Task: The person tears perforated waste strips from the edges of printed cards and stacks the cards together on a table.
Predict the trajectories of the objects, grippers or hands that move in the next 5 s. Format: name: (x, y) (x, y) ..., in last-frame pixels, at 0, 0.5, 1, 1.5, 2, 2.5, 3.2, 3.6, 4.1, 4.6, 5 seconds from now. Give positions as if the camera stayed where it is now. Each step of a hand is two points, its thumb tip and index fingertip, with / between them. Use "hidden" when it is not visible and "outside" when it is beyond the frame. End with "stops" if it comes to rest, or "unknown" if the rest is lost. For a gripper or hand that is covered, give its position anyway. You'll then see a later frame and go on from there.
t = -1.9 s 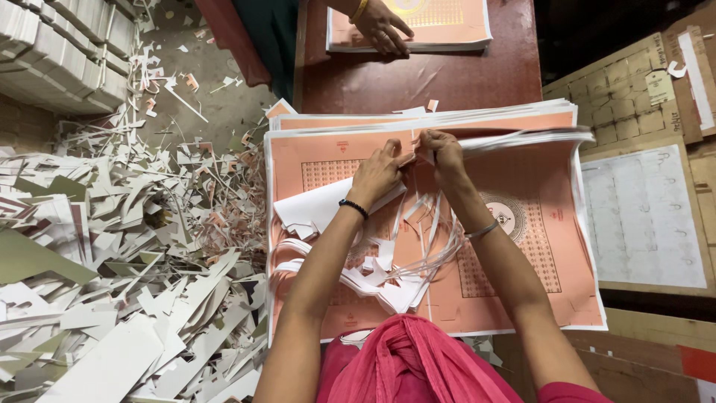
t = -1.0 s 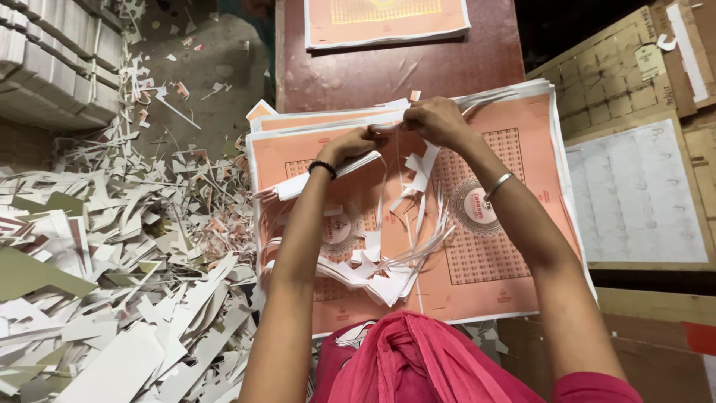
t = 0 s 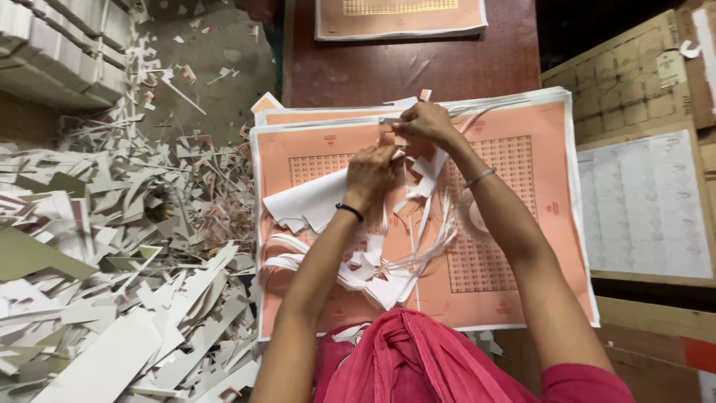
bunch of peach die-cut cards: (339, 237) (337, 236) (335, 240) (335, 238) (318, 250) (327, 267) (333, 367) (319, 330) (329, 337) (339, 332) (339, 317)
tangle of white waste strips: (389, 269) (389, 269) (388, 270) (384, 268) (355, 295) (366, 308) (378, 347) (383, 331) (382, 346) (421, 332) (415, 333)
left hand: (402, 160)/(392, 157) (388, 161)/(387, 151) (376, 167)/(386, 156) (354, 152)/(362, 146) (320, 174)/(298, 159) (306, 180)/(300, 172) (278, 336)/(256, 320) (226, 301)/(225, 291) (237, 311)/(237, 300) (247, 318)/(256, 310) (250, 275)/(260, 265)
right hand: (393, 129)/(401, 134) (404, 133)/(399, 129) (481, 94)/(478, 92) (414, 163)/(424, 118) (398, 286)/(408, 278) (416, 295)/(420, 287) (422, 310)/(432, 294) (422, 300)/(428, 288) (420, 310)/(414, 291) (427, 272)/(422, 270) (421, 306)/(425, 302)

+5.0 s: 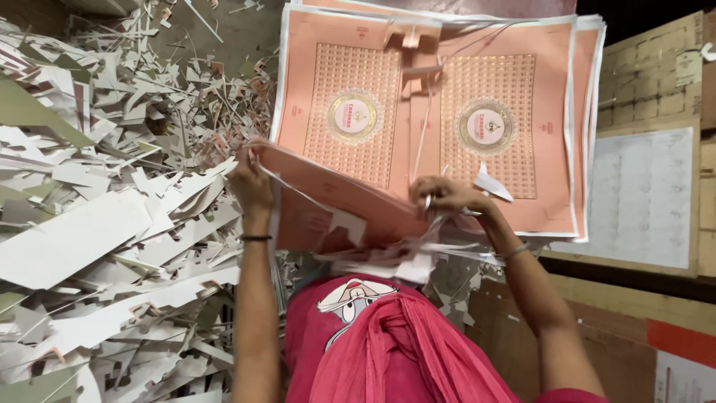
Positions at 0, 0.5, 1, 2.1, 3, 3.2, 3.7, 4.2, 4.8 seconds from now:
bunch of peach die-cut cards: (333, 210) (316, 203) (317, 207) (289, 204) (305, 184) (323, 172) (302, 160) (287, 151) (270, 149)
tangle of white waste strips: (403, 257) (387, 247) (396, 239) (372, 251) (301, 266) (296, 259) (271, 233) (259, 210) hidden
left hand: (251, 148)/(262, 148) (256, 130)/(256, 122) (269, 126)/(266, 130) (187, 139)/(199, 140) (179, 99)/(187, 86) (239, 42)/(246, 37) (263, 50)/(274, 52) (231, 40)/(251, 55) (222, 57)/(236, 61)
right hand: (419, 210)/(423, 211) (409, 209)/(408, 204) (402, 199)/(407, 209) (407, 201)/(418, 202) (443, 157)/(444, 151) (484, 162)/(508, 144) (399, 99)/(398, 80) (464, 181)/(503, 161) (325, 46)/(322, 45)

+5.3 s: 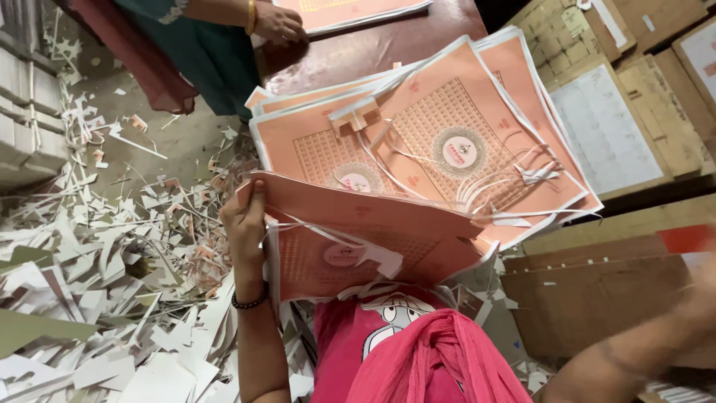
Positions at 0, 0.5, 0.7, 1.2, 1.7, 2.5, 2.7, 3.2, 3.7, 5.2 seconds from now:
bunch of peach die-cut cards: (358, 241) (356, 241) (347, 244) (347, 251) (344, 253) (348, 264) (347, 272) (338, 278) (345, 274) (346, 285)
left hand: (261, 182)/(270, 179) (256, 183)/(268, 188) (241, 189)/(254, 189) (237, 220)/(242, 215) (237, 216)/(245, 212) (348, 241)/(339, 216) (304, 244)/(293, 234) (296, 256)/(289, 253) (288, 259)/(270, 231) (283, 259)/(271, 246)
right hand: (614, 216)/(649, 199) (397, 255)/(385, 242) (551, 220)/(543, 225) (437, 207)/(427, 196) (543, 205)/(563, 170) (471, 248)/(471, 236) (480, 250)/(472, 240) (532, 191)/(517, 178) (451, 199)/(451, 197) (383, 248)/(374, 242)

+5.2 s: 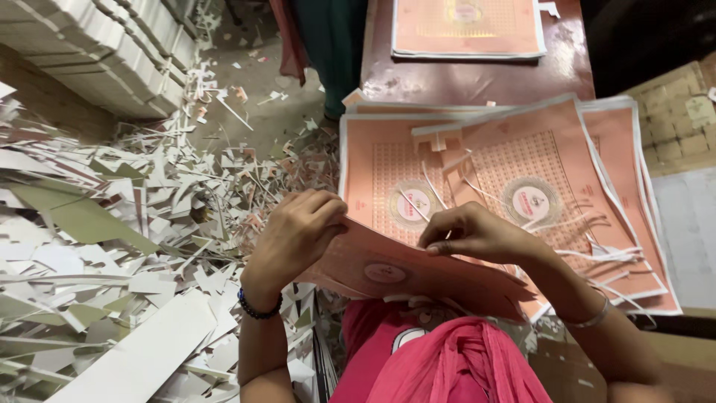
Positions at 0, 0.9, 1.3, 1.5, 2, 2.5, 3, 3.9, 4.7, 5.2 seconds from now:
bunch of peach die-cut cards: (392, 269) (389, 274) (393, 271) (389, 262) (372, 245) (390, 234) (385, 235) (357, 251) (377, 228) (383, 219)
tangle of white waste strips: hidden hidden hidden hidden hidden hidden (482, 299) (466, 287) (484, 282) (507, 275)
left hand: (345, 226)/(340, 211) (368, 236)/(363, 227) (371, 241)/(363, 228) (371, 231)/(363, 210) (475, 268)/(478, 258) (462, 235)/(453, 228) (445, 240)/(444, 235) (300, 212)/(298, 209) (325, 168)/(325, 154) (334, 157)/(332, 146)
right hand: (434, 252)/(426, 245) (433, 244)/(437, 242) (423, 244)/(434, 250) (600, 222)/(552, 219) (506, 308)/(502, 274) (487, 293)/(496, 273) (481, 281)/(482, 283) (525, 265)/(532, 257) (512, 229)/(513, 249) (676, 238)/(662, 249)

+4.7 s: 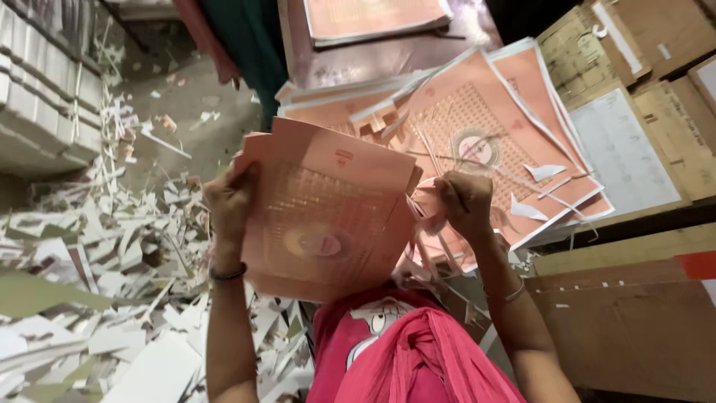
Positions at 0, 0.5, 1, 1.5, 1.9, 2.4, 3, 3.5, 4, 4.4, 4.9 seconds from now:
bunch of peach die-cut cards: (322, 215) (331, 207) (322, 209) (289, 218) (282, 196) (327, 181) (344, 190) (340, 168) (327, 132) (338, 207) (342, 215)
tangle of white waste strips: (431, 235) (455, 225) (479, 228) (462, 211) (409, 217) stops
left hand: (253, 169)/(251, 156) (266, 159)/(261, 149) (246, 167)/(253, 172) (206, 191)/(215, 194) (181, 178)/(193, 174) (257, 213)/(251, 205) (275, 166)/(277, 161) (243, 170)/(243, 168) (232, 160)/(234, 156) (256, 232)/(261, 222) (367, 162)/(359, 124)
right hand: (442, 179)/(449, 198) (578, 150)/(571, 163) (419, 179)/(444, 137) (488, 166)/(492, 156) (383, 228)/(394, 182) (443, 154)/(424, 156) (414, 200)/(421, 188) (433, 170)/(434, 159) (424, 152)/(424, 148) (420, 208)/(421, 203) (427, 213)/(426, 206)

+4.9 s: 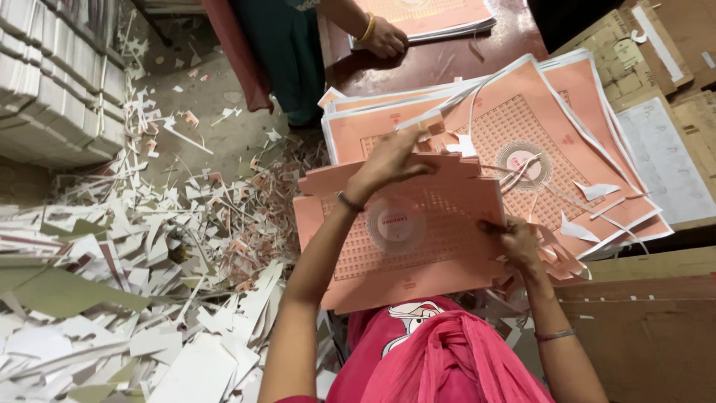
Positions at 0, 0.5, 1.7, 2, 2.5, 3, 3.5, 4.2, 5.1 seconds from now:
bunch of peach die-cut cards: (397, 227) (391, 236) (393, 223) (382, 230) (380, 226) (385, 220) (384, 216) (346, 246) (390, 211)
bunch of peach cards with white borders: (524, 167) (524, 167) (524, 167) (524, 167) (524, 167) (524, 167) (524, 167) (511, 162) (616, 210)
tangle of white waste strips: (546, 263) (546, 263) (546, 263) (546, 263) (546, 263) (546, 263) (546, 263) (546, 263) (641, 280)
left hand: (434, 176)/(425, 136) (437, 174)/(428, 171) (410, 161)/(408, 153) (380, 168)/(357, 127) (290, 258)/(301, 255) (308, 262)/(313, 255) (308, 263)/(310, 253) (280, 312)/(281, 302) (327, 260)/(324, 248)
right hand: (484, 228)/(481, 220) (441, 161)/(447, 155) (488, 247)/(487, 221) (479, 240)/(473, 232) (472, 247)/(472, 237) (477, 231)/(473, 227) (477, 226)/(472, 223) (552, 140)/(586, 135) (684, 236)/(681, 216)

